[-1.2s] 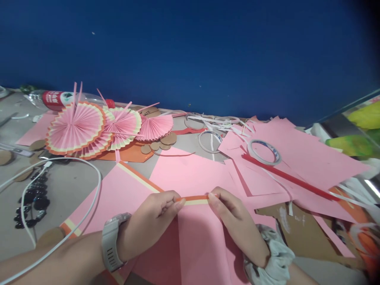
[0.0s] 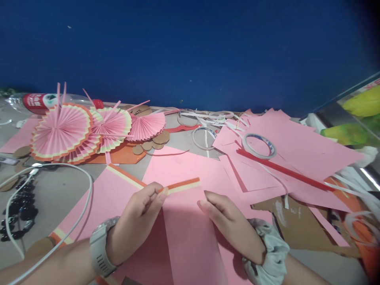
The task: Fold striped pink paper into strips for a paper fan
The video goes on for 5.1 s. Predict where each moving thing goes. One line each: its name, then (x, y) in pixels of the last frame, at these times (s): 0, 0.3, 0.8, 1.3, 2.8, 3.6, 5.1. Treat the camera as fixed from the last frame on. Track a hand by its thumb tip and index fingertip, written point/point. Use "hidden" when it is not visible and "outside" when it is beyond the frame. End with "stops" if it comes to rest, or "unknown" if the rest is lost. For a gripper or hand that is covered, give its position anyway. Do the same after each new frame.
folded pink paper with orange and yellow striped ends: (190, 231) (191, 225) (189, 217) (183, 212) (179, 192) (172, 187) (188, 232)
left hand: (164, 191)/(156, 206) (163, 182)/(160, 197) (159, 178)/(160, 188) (151, 175)/(153, 184) (173, 201)/(167, 211) (170, 200)/(143, 214) (182, 222)/(184, 232)
right hand: (200, 198)/(216, 213) (199, 194)/(211, 209) (198, 195)/(207, 207) (195, 201)/(203, 209) (202, 199)/(207, 206) (202, 205)/(211, 228) (200, 209)/(215, 227)

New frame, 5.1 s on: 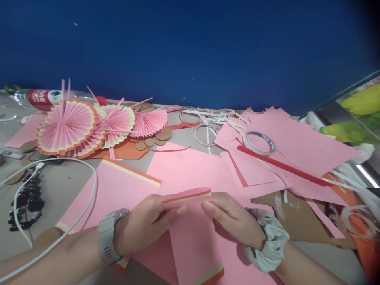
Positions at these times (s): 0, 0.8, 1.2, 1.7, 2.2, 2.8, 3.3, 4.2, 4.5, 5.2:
folded pink paper with orange and yellow striped ends: (191, 222) (194, 243) (194, 209) (182, 188) (183, 208) (185, 219) (196, 223) (219, 219) (218, 217) (213, 215)
left hand: (185, 212)/(187, 222) (180, 203)/(166, 219) (179, 205)/(172, 225) (170, 187)/(163, 214) (176, 205)/(182, 196) (212, 253)/(217, 207) (220, 220)/(215, 213) (245, 214)/(246, 230) (242, 213)/(247, 221) (232, 200)/(231, 229)
right hand: (202, 201)/(216, 217) (203, 201)/(215, 219) (201, 197)/(200, 203) (204, 190)/(206, 198) (211, 211)/(207, 224) (188, 241)/(183, 207) (222, 209)/(209, 199) (223, 186)/(208, 183) (224, 176)/(210, 180) (220, 175)/(208, 179)

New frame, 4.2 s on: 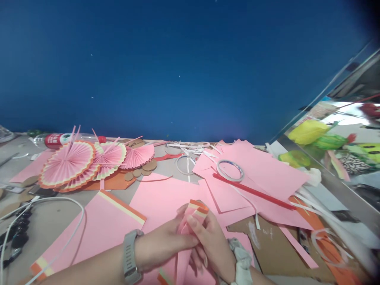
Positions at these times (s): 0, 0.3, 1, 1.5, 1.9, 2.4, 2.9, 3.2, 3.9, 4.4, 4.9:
folded pink paper with orange and yellow striped ends: (185, 245) (185, 243) (181, 242) (180, 248) (181, 250) (181, 252) (180, 254) (182, 256) (182, 254) stops
left hand: (205, 237)/(207, 255) (201, 236)/(210, 246) (196, 225)/(197, 256) (187, 214)/(200, 252) (193, 220)/(203, 252) (193, 219)/(203, 251) (187, 220)/(179, 236) (183, 214)/(175, 227) (180, 217)/(170, 231) (183, 233)/(183, 234) (183, 235)/(184, 234)
right hand: (189, 212)/(183, 210) (191, 202)/(183, 207) (189, 202)/(182, 206) (187, 207)/(182, 214) (188, 206)/(188, 216) (188, 206)/(188, 215) (188, 207)/(189, 214) (188, 208)/(188, 213) (196, 212)/(196, 224) (193, 235)/(190, 236) (195, 239)/(188, 233)

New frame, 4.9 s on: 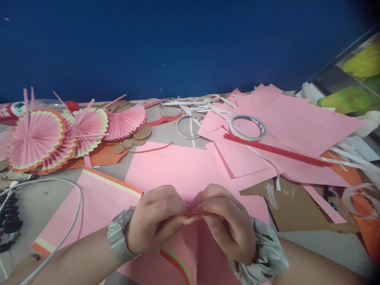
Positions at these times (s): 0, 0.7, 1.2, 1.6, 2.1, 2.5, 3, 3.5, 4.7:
folded pink paper with orange and yellow striped ends: (189, 237) (197, 224) (207, 219) (208, 200) (189, 231) (196, 222) (199, 219) (198, 220) (175, 168)
left hand: (190, 217)/(191, 215) (187, 245)/(184, 247) (179, 280)/(193, 249) (160, 234)/(182, 228) (180, 191)/(181, 201) (187, 192)/(186, 196) (185, 192)/(187, 192) (184, 201)/(191, 197) (142, 128)/(140, 147)
right hand: (205, 216)/(198, 215) (200, 236)/(205, 246) (204, 240)/(210, 264) (208, 238)/(209, 251) (190, 191)/(191, 186) (202, 180)/(200, 187) (202, 185)/(199, 186) (206, 196)/(201, 194) unknown

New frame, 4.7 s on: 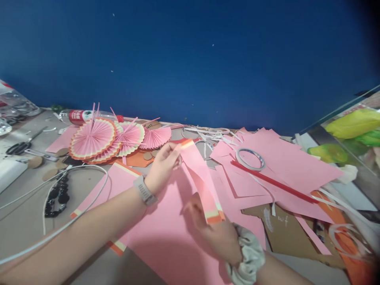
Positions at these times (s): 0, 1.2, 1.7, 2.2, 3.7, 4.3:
folded pink paper with orange and yellow striped ends: (202, 176) (239, 154) (205, 177) (197, 196) (205, 206) (206, 206)
flat pink sheet with orange and yellow striped edges: (116, 198) hidden (128, 197) stops
left hand: (184, 146)/(180, 157) (211, 122)/(214, 123) (186, 150)/(186, 159) (197, 162)/(190, 169) (208, 180)/(196, 186) (210, 182)/(196, 187)

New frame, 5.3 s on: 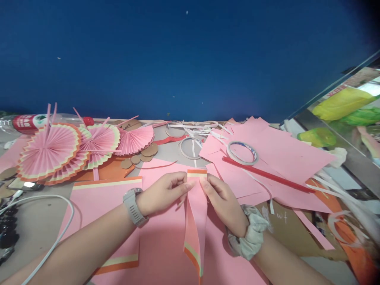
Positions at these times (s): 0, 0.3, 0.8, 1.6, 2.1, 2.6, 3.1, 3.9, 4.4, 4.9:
folded pink paper with orange and yellow striped ends: (197, 214) (196, 210) (195, 202) (198, 196) (200, 195) (199, 195) (196, 187) (192, 181) (194, 176) (191, 173)
left hand: (195, 182)/(182, 193) (192, 179)/(181, 189) (187, 172)/(179, 184) (194, 182)/(184, 193) (200, 188)/(190, 203) (198, 185)/(189, 202) (195, 180)/(186, 193) (189, 173)/(182, 187) (196, 184)/(188, 199) (192, 178)/(183, 198)
right hand: (202, 179)/(208, 193) (198, 181)/(210, 195) (199, 181)/(209, 195) (200, 183)/(214, 197) (204, 179)/(217, 195) (204, 178)/(213, 194) stops

